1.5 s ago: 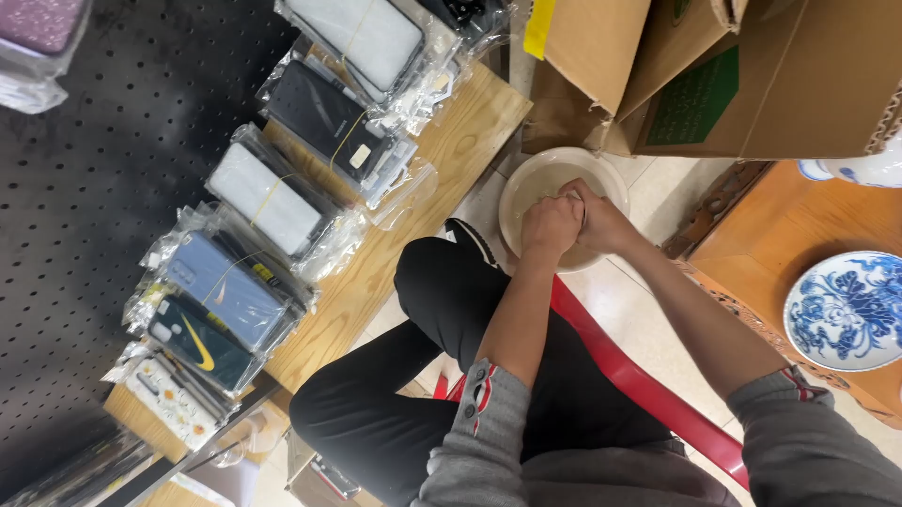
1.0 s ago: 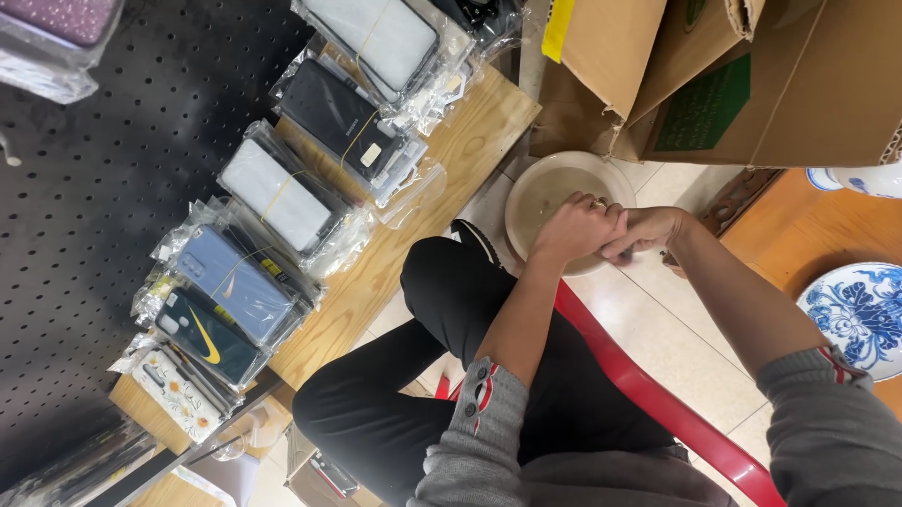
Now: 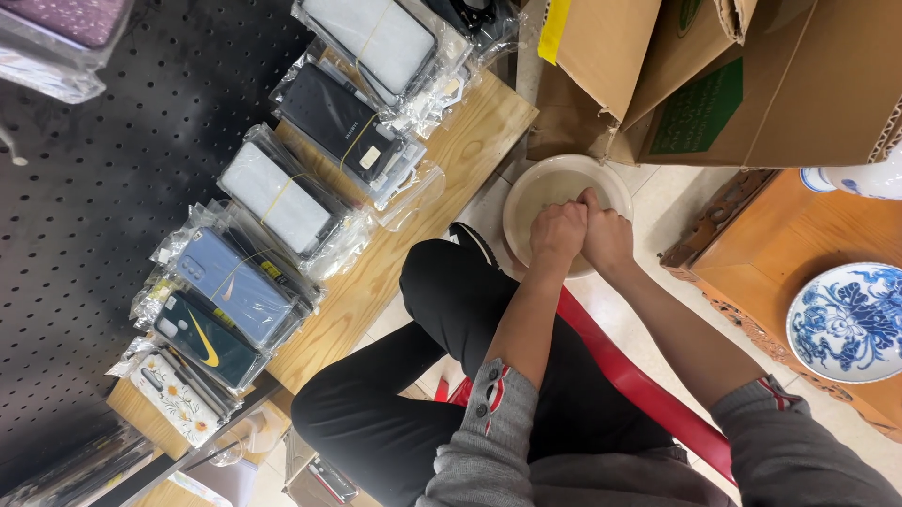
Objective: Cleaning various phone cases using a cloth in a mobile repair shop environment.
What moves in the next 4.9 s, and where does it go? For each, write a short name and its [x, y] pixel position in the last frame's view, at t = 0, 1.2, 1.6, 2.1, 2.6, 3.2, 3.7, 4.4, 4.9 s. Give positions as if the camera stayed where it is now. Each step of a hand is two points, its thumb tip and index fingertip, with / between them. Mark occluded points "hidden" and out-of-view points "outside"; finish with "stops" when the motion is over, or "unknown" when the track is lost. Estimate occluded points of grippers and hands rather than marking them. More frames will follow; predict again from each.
left hand: [578, 205]/[573, 228] [574, 204]/[572, 226] [571, 202]/[572, 227] [574, 204]/[572, 226] [572, 205]/[569, 228] [606, 207]/[589, 223] [580, 200]/[577, 227] [572, 210]/[574, 234] [574, 212]/[574, 234]
right hand: [576, 222]/[583, 208] [581, 215]/[584, 209] [580, 215]/[584, 209] [580, 214]/[585, 208] [576, 221]/[579, 208] [595, 247]/[586, 238] [588, 226]/[589, 210] stops

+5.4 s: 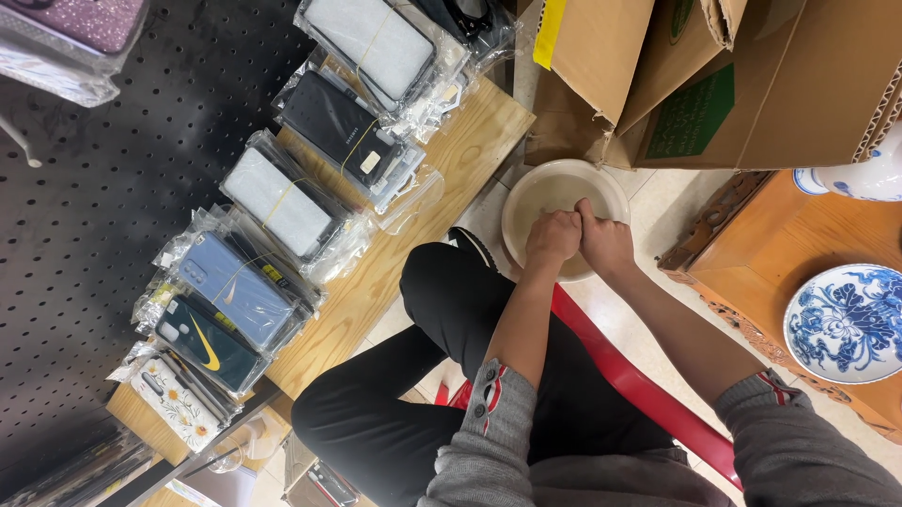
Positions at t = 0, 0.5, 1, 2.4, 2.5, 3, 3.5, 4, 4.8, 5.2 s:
gray cleaning cloth: hidden [623, 235] [430, 364] [366, 392] [373, 378] [359, 369] [370, 402] [369, 389] [355, 389] [354, 394]
left hand: [571, 214]/[571, 239] [615, 222]/[603, 224] [421, 372]/[402, 362] [332, 391]/[351, 364] [339, 373]/[359, 349] [327, 384]/[350, 371] [341, 393]/[344, 389] [350, 381]/[361, 384] [339, 390]/[329, 367] [313, 424]/[293, 421]
right hand: [585, 226]/[584, 216] [601, 250]/[615, 220] [444, 368]/[447, 344] [347, 403]/[349, 348] [355, 387]/[356, 359] [351, 349]/[357, 339] [334, 418]/[358, 387] [339, 365]/[349, 358] [338, 419]/[315, 353] [361, 377]/[333, 321]

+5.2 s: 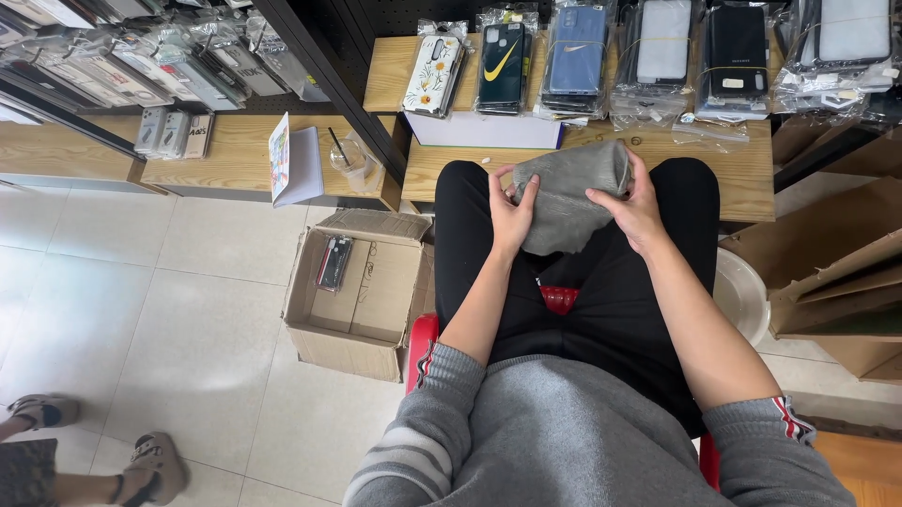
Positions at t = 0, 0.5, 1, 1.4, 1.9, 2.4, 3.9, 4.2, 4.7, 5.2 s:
gray cleaning cloth: [568, 194] [571, 194] [571, 186] [566, 190] [567, 214] [575, 203] [566, 202] [571, 194] [567, 199] [565, 200]
left hand: [536, 176]/[516, 165] [540, 186]/[537, 168] [517, 184]/[519, 167] [515, 174]/[512, 168] [551, 196]/[545, 184] [551, 195]/[570, 183] [552, 186]/[547, 183] [555, 192]/[551, 180] [549, 196]/[550, 170] [545, 194]/[554, 186]
right hand: [589, 190]/[624, 143] [591, 187]/[609, 159] [615, 174]/[615, 169] [616, 169]/[615, 167] [573, 195]/[584, 179] [562, 213]/[577, 181] [577, 189]/[580, 181] [579, 191]/[586, 169] [593, 204]/[596, 198] [590, 198]/[588, 196]

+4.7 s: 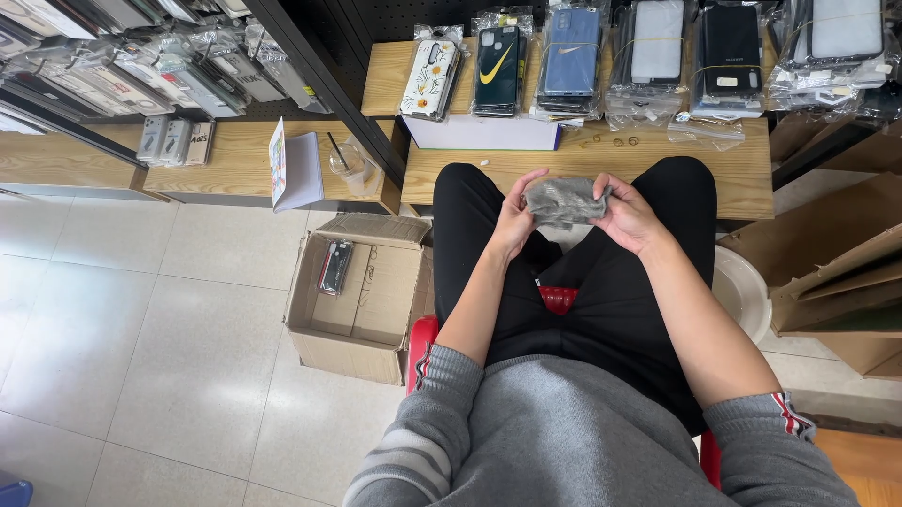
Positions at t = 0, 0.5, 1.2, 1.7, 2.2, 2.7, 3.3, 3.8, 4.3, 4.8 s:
gray cleaning cloth: [565, 200] [563, 200] [565, 211] [568, 206] [575, 201] [594, 185] [552, 214] [579, 181] [562, 192] [541, 215]
white phone case with daisy print: [430, 77] [430, 77] [430, 77] [430, 72] [421, 52] [493, 116] [534, 189] [551, 194] [539, 187] [523, 186]
left hand: [547, 197]/[547, 171] [543, 195]/[552, 187] [522, 148]/[519, 138] [440, 94]/[402, 91] [437, 77]/[418, 73] [486, 138]/[483, 120] [524, 188]/[517, 179] [539, 193]/[543, 184] [524, 187]/[530, 181] [509, 186]/[520, 185]
right hand: [591, 204]/[594, 198] [588, 198]/[585, 197] [562, 211]/[568, 211] [567, 198]/[560, 193] [573, 193]/[568, 190] [582, 185]/[587, 181] [556, 219]/[547, 209] [588, 193]/[575, 176] [574, 208]/[557, 190] [556, 223]/[535, 215]

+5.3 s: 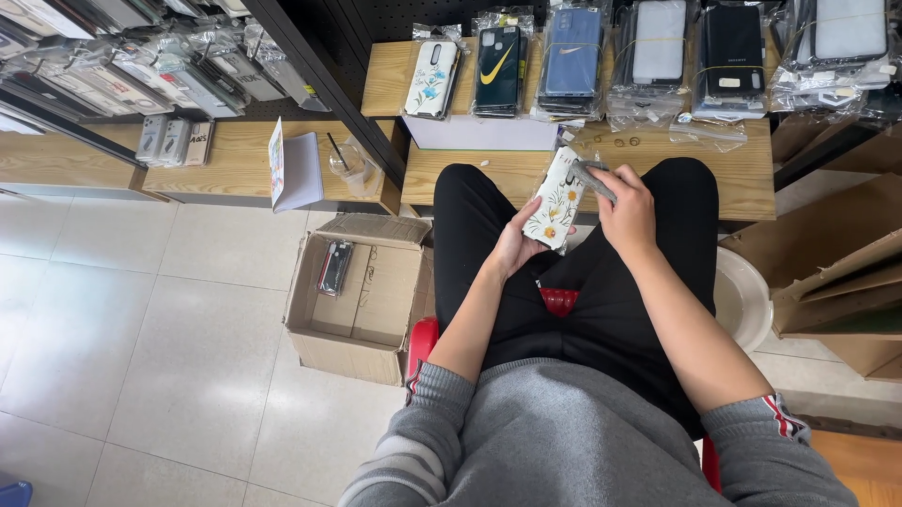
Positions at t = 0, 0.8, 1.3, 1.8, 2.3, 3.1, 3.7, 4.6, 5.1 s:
gray cleaning cloth: [592, 180] [563, 195] [574, 189] [541, 209] [540, 220] [557, 200] [556, 206] [532, 224] [543, 213]
white phone case with daisy print: [558, 199] [550, 199] [561, 210] [537, 189] [519, 184] [549, 196] [553, 203] [535, 188] [530, 186]
left hand: [543, 194]/[553, 189] [530, 183]/[548, 190] [537, 187]/[556, 196] [497, 182]/[528, 184] [494, 183]/[520, 182] [529, 192]/[548, 199] [536, 195]/[555, 203] [487, 179]/[521, 179] [511, 194]/[528, 190]
right hand: [601, 191]/[589, 173] [572, 209]/[557, 192] [582, 202]/[569, 179] [559, 220]/[538, 208] [550, 228]/[531, 217] [563, 214]/[544, 198] [562, 215]/[547, 197] [541, 233]/[525, 222] [551, 223]/[532, 210]

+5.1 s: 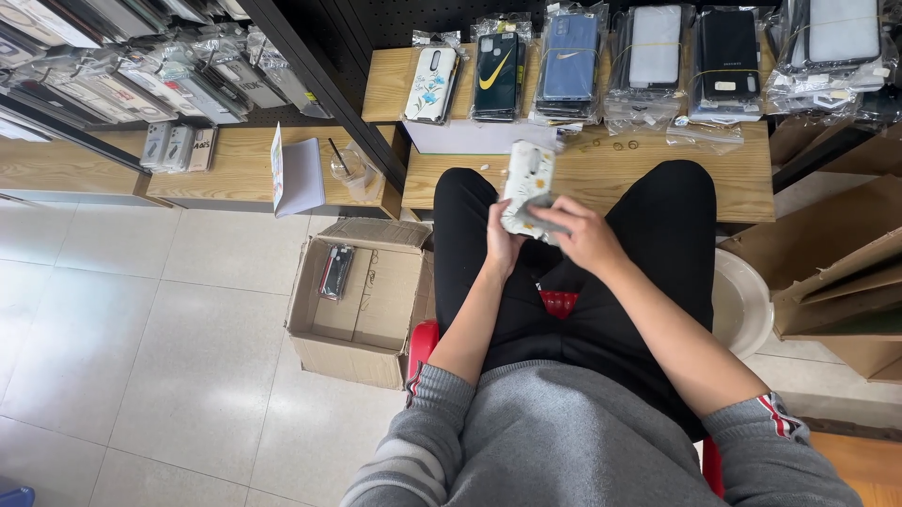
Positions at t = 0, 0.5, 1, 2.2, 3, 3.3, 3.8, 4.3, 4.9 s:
gray cleaning cloth: [541, 215] [583, 186] [549, 217] [569, 193] [579, 187] [554, 208] [554, 209] [575, 191] [557, 206]
white phone case with daisy print: [528, 189] [543, 198] [522, 190] [546, 202] [564, 210] [547, 197] [551, 206] [558, 211] [533, 189]
left hand: [510, 197]/[526, 193] [525, 195]/[549, 196] [503, 194]/[520, 196] [533, 206]/[541, 210] [554, 215]/[554, 201] [527, 193]/[537, 194] [511, 189]/[544, 199] [526, 181]/[554, 195] [505, 184]/[534, 190]
right hand: [550, 225]/[530, 213] [583, 194]/[573, 177] [551, 221]/[538, 209] [568, 200]/[560, 184] [582, 198]/[573, 176] [554, 212]/[540, 196] [556, 216]/[540, 202] [575, 197]/[567, 179] [555, 211]/[543, 196]

